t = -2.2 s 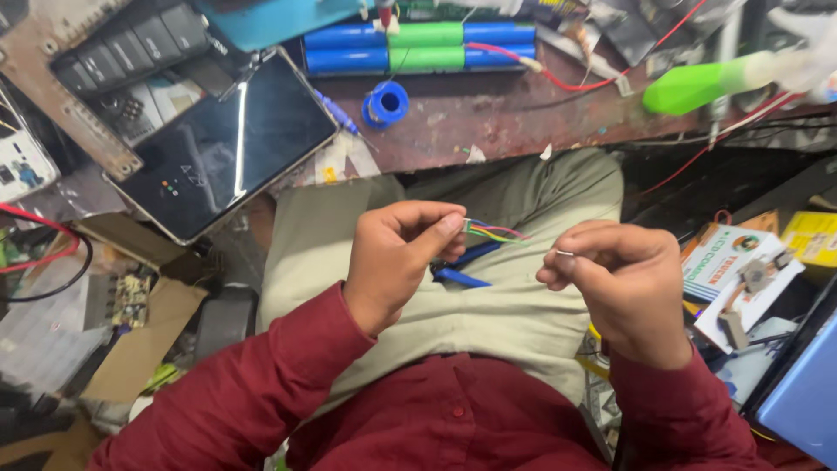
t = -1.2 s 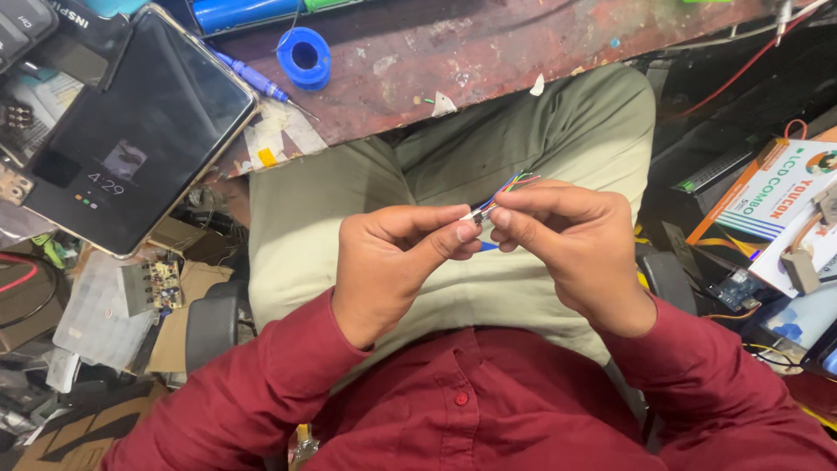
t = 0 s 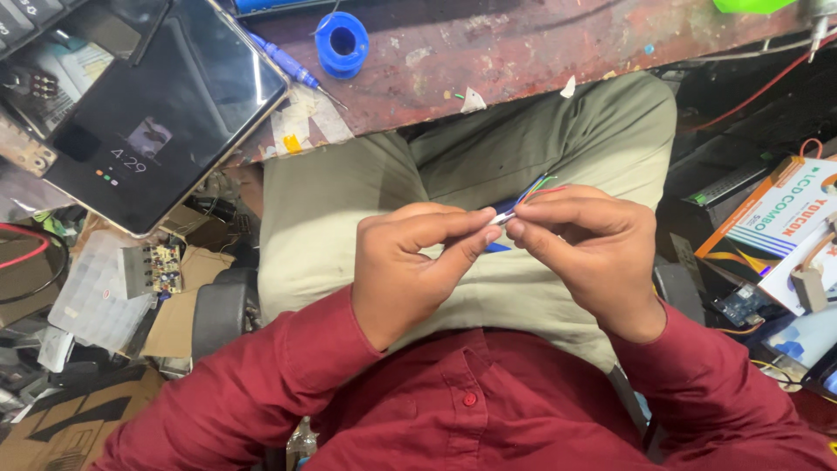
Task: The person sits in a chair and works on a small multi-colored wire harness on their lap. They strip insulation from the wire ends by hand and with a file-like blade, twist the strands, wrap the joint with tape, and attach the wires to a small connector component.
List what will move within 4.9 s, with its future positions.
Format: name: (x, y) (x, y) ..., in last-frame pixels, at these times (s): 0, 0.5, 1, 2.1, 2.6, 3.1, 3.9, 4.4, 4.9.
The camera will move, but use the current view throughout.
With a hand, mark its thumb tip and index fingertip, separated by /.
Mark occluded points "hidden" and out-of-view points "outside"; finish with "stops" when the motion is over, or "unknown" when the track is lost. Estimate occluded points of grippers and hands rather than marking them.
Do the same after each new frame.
multi-colored wire harness with white connector: (518, 204) (513, 197) (521, 199) (473, 189) (542, 179) (571, 172) (501, 154) (440, 125) (454, 151)
blue-handled wire cutters: (497, 246) (497, 246) (497, 246) (497, 246) (497, 246) (497, 246) (467, 237) hidden hidden
left hand: (491, 234)/(489, 213) (492, 235)/(490, 215) (491, 238)/(488, 216) (433, 198)/(436, 175) (497, 185)/(504, 166) (529, 174)/(536, 157) (457, 173)/(462, 154) (405, 163)/(405, 131) (408, 181)/(413, 156)
right hand: (519, 229)/(522, 211) (512, 235)/(513, 213) (511, 240)/(514, 222) (483, 241)/(487, 225) unknown

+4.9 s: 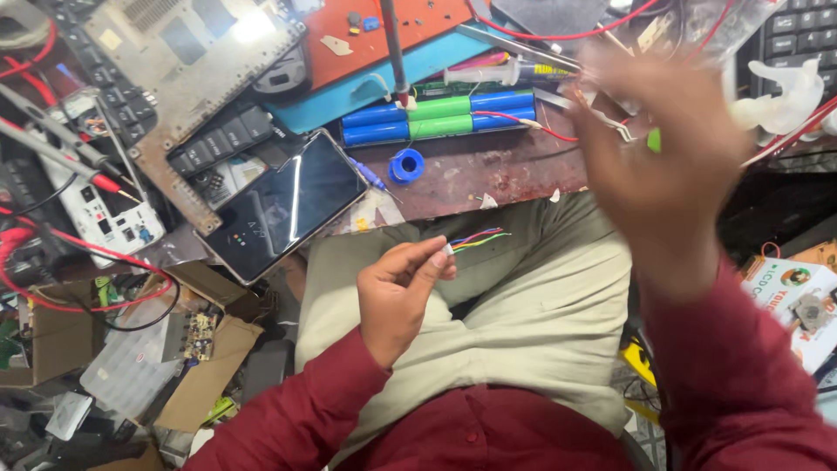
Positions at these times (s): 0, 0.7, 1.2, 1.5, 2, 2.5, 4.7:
multi-colored wire harness with white connector: (476, 239) (530, 274) (523, 271) (527, 285) (527, 282) (531, 318) (464, 293)
left hand: (441, 260)/(445, 242) (488, 287)/(495, 270) (484, 284)/(491, 266) (491, 293)/(499, 278) (490, 293)/(496, 277) (521, 335)/(523, 307) (456, 289)/(458, 280)

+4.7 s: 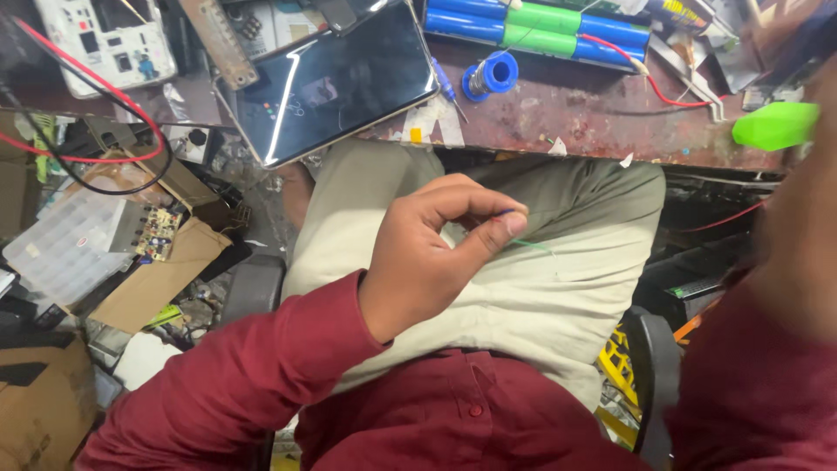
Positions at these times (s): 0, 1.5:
multi-colored wire harness with white connector: (523, 233) (578, 273)
left hand: (517, 226)/(518, 218) (569, 282)/(577, 259)
right hand: (737, 58)/outside (576, 301)/(584, 261)

